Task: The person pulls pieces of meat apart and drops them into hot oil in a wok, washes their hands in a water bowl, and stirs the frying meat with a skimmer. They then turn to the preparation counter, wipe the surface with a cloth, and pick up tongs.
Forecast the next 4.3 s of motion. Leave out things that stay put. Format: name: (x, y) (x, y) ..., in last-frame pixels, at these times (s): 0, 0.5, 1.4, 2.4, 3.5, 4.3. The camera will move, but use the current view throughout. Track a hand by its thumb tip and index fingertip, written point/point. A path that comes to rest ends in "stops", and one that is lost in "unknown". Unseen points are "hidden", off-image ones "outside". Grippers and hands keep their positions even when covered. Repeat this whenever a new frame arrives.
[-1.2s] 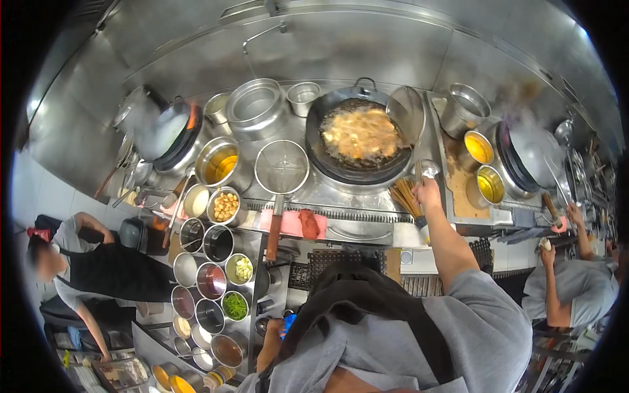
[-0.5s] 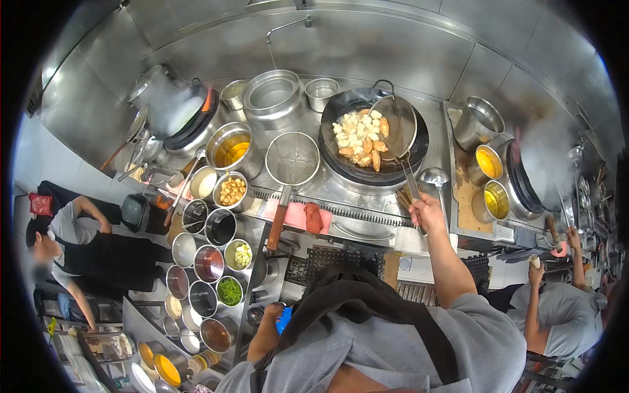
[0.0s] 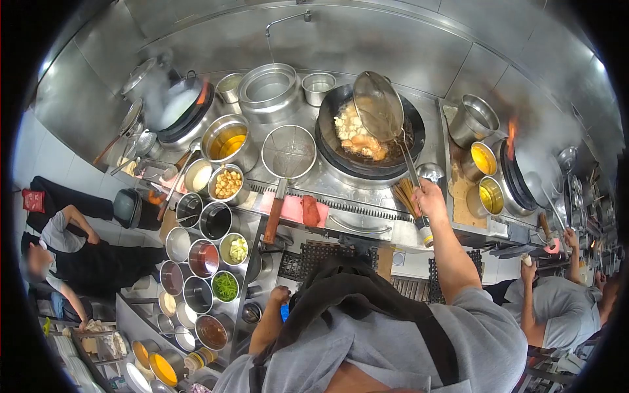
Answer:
fine mesh skimmer with wire handle: (381, 111) (371, 113) (385, 106) (370, 118) (374, 136) (374, 136)
left hand: (288, 297)/(288, 294) (281, 300)/(281, 301) (283, 301)/(283, 299) (290, 293)/(289, 292) (295, 289)/(295, 290) (276, 263)/(278, 267)
right hand: (417, 190)/(412, 187) (413, 186)/(412, 175) (420, 158)/(417, 151) (414, 171)/(412, 158) (434, 187)/(434, 182) (374, 245)/(374, 242)

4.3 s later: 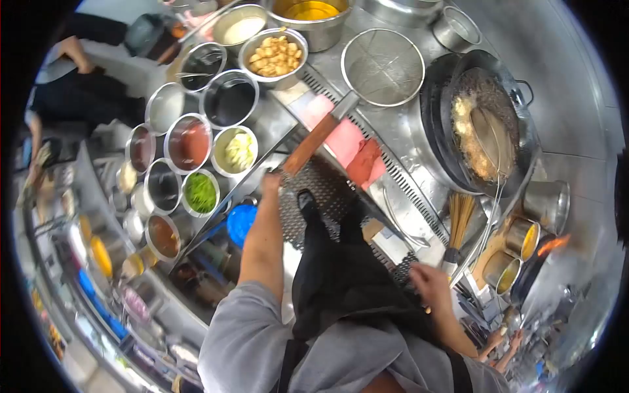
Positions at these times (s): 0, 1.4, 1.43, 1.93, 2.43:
metal tongs: hidden (262, 297) (258, 311) (165, 366) (169, 341)
left hand: (277, 174)/(276, 178) (268, 325)/(263, 318) (269, 335)/(261, 329) (211, 371)/(199, 370) (187, 369)/(189, 366)
right hand: (413, 274)/(414, 266) (286, 291)/(291, 280) (279, 301)/(282, 288) (191, 374)/(170, 359) (202, 350)/(186, 338)

